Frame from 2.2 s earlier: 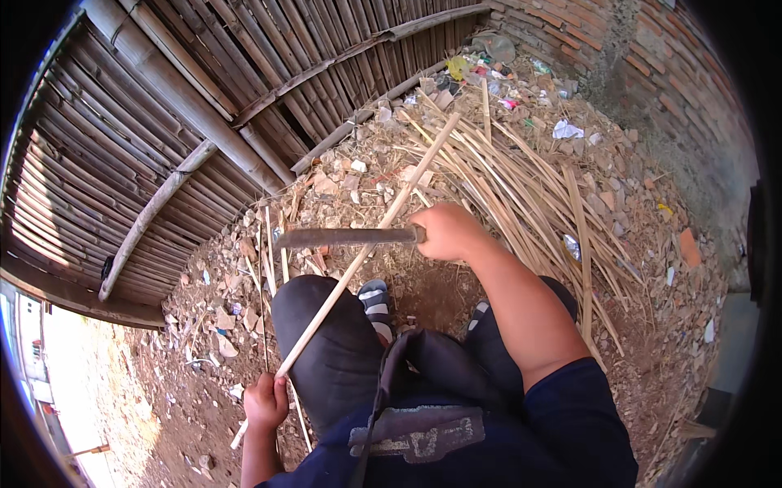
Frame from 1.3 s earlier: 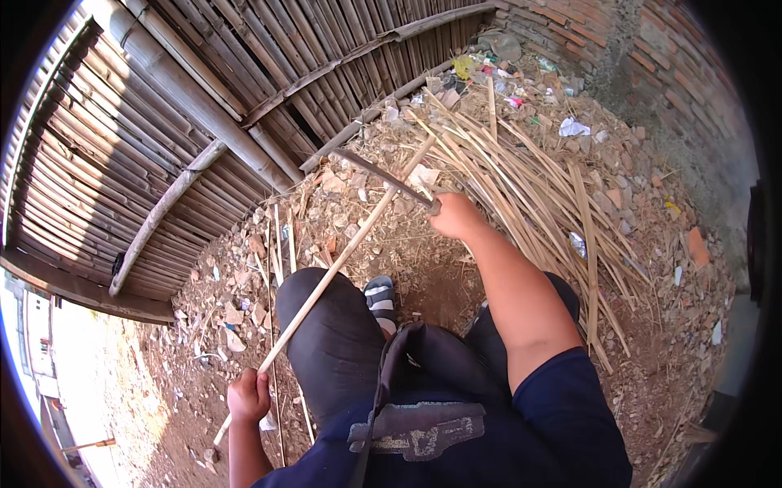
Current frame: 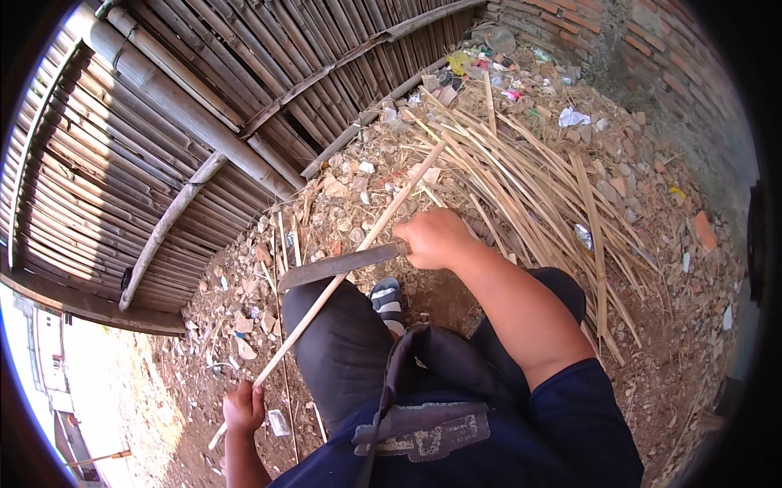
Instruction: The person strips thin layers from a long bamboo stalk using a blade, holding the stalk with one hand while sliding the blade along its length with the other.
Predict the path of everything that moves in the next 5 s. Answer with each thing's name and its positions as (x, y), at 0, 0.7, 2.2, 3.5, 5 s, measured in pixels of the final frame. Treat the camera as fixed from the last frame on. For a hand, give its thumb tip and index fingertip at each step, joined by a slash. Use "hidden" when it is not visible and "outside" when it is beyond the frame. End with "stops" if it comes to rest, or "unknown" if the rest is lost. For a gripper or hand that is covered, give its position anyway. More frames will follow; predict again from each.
long pale bamboo strip: (328, 293) (322, 300) (318, 304) (301, 293) (344, 290)
machete with wooden handle: (352, 261) (397, 189) (423, 171) (478, 138) (346, 245)
left hand: (258, 388)/(250, 398) (252, 389)/(246, 399) (250, 392)/(246, 403) (251, 401)/(250, 412) (304, 369)/(297, 384)
right hand: (420, 248)/(414, 239) (442, 221)/(441, 213) (461, 207)/(462, 200) (486, 187)/(491, 183) (411, 242)/(413, 231)

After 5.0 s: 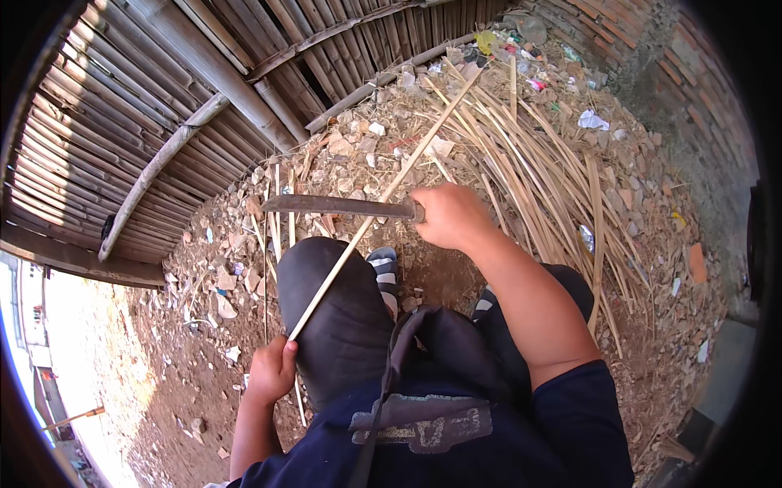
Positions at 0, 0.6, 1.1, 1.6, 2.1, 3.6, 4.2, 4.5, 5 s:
long pale bamboo strip: (345, 256) (344, 256) (341, 254) (343, 250) (343, 251) (320, 264) (329, 248) (342, 259) (348, 263)
machete with wooden handle: (354, 207) (385, 170) (344, 221) (364, 179) (380, 174) (410, 142) (381, 182) (400, 188) (420, 157)
left hand: (293, 340)/(284, 354) (294, 337)/(287, 352) (296, 339)/(288, 352) (298, 334)/(290, 347) (294, 333)/(286, 348) (265, 360)/(261, 372) (280, 339)/(273, 355) (286, 344)/(280, 360) (286, 348)/(279, 362)
right hand: (427, 214)/(429, 203) (429, 213)/(432, 200) (415, 223)/(418, 213) (422, 216)/(424, 207) (434, 208)/(433, 202) (460, 185)/(462, 170) (446, 201)/(449, 185) (466, 210)/(472, 194) (484, 196)/(485, 184)

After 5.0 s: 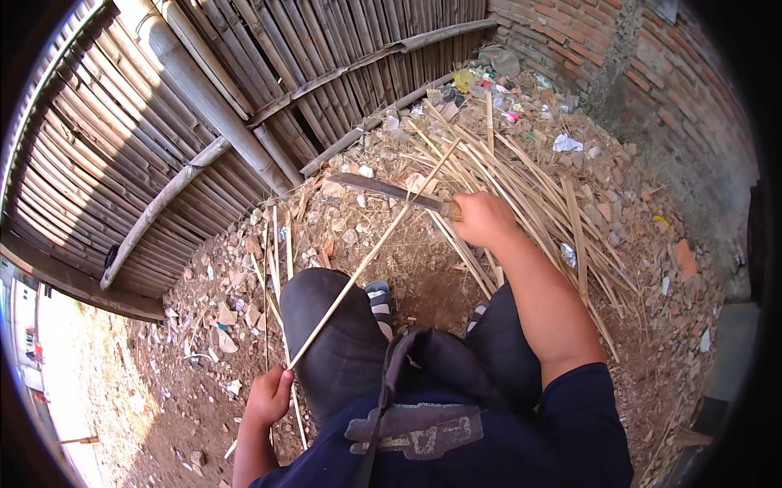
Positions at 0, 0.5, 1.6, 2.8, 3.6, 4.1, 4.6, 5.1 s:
long pale bamboo strip: (343, 293) (327, 299) (324, 306) (312, 310) (338, 286) (345, 292) stops
machete with wooden handle: (401, 194) (397, 194) (420, 173) (475, 156) (360, 237) (363, 250) (373, 209) (386, 201)
left hand: (289, 371)/(283, 386) (274, 382)/(269, 398) (265, 386)/(259, 400) (261, 392)/(257, 406) (298, 376)/(291, 381) (298, 372)/(299, 379) (297, 365)/(294, 374) (298, 364)/(292, 372)
right hand: (460, 222)/(460, 212) (456, 220)/(458, 209) (469, 207)/(472, 197) (493, 199)/(495, 196) (429, 242)/(430, 230) (433, 250)/(433, 237) (427, 243)/(427, 231) (434, 236)/(433, 229)

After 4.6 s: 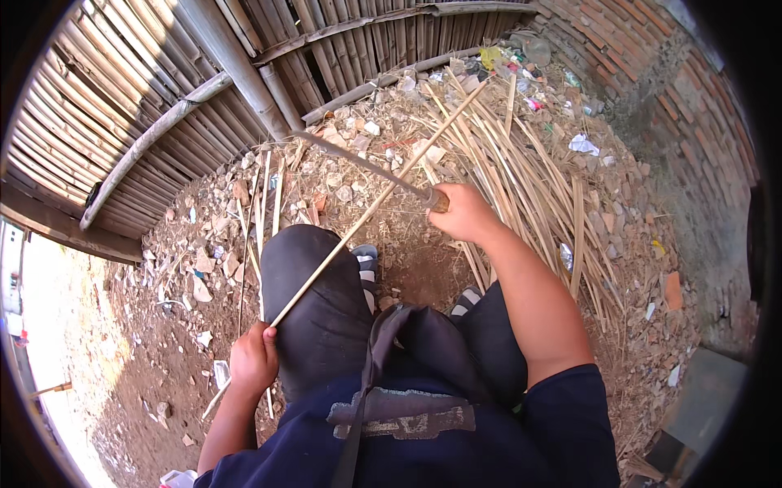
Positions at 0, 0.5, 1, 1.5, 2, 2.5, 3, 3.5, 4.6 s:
long pale bamboo strip: (340, 246) (338, 253) (341, 263) (341, 260) (329, 267) (336, 263) (325, 277) (336, 253) (338, 247)
machete with wooden handle: (379, 171) (394, 165) (350, 233) (353, 210) (366, 195) (392, 166) (356, 228) (377, 195) (382, 172)
left hand: (271, 331)/(267, 339) (273, 330)/(265, 338) (272, 331)/(264, 340) (272, 329)/(264, 338) (274, 328)/(264, 337) (272, 327)/(265, 337) (269, 320)/(258, 333) (277, 311)/(269, 322) (283, 316)/(270, 319)
right hand: (432, 218)/(433, 206) (441, 212)/(440, 204) (424, 244)/(428, 232) (415, 240)/(420, 226) (427, 231)/(434, 222) (448, 214)/(452, 205) (430, 239)/(433, 227) (434, 227)/(436, 221) (438, 211)/(447, 200)

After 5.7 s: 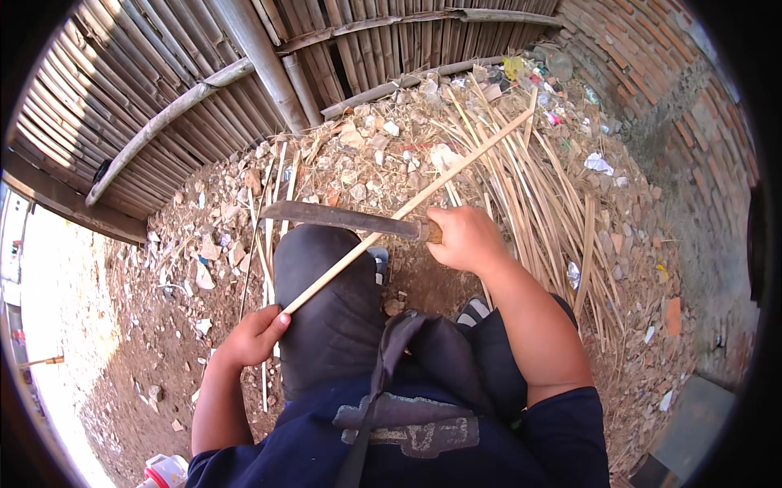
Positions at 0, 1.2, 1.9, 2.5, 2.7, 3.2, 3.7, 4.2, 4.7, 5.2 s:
long pale bamboo strip: (351, 256) (331, 269) (340, 267) stops
machete with wooden handle: (359, 221) (401, 178) (385, 206) (386, 192) (391, 188) (389, 184) (383, 199) (371, 211) (405, 176) (420, 175)
right hand: (432, 236)/(435, 223) (453, 221)/(463, 212) (445, 235)/(449, 223) (442, 233)/(446, 221) (445, 234)/(448, 219) (445, 231)/(447, 222) (441, 236)/(440, 227) (445, 236)/(445, 222) (453, 225)/(456, 220) (462, 222)/(463, 214)

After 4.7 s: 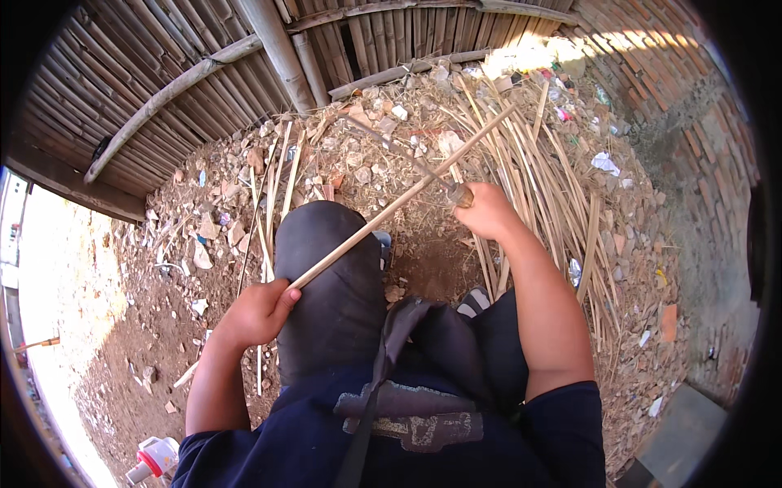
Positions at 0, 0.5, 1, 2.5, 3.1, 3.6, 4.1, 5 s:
machete with wooden handle: (412, 160) (427, 160) (374, 192) (393, 176) (403, 154) (381, 174) (396, 162) (450, 144)
right hand: (459, 212)/(462, 208) (468, 209)/(469, 201) (449, 217)/(452, 209) (447, 220)/(458, 201) (447, 207)/(452, 195) (443, 221)/(449, 205) (448, 215)/(450, 203) (484, 201)/(486, 195)

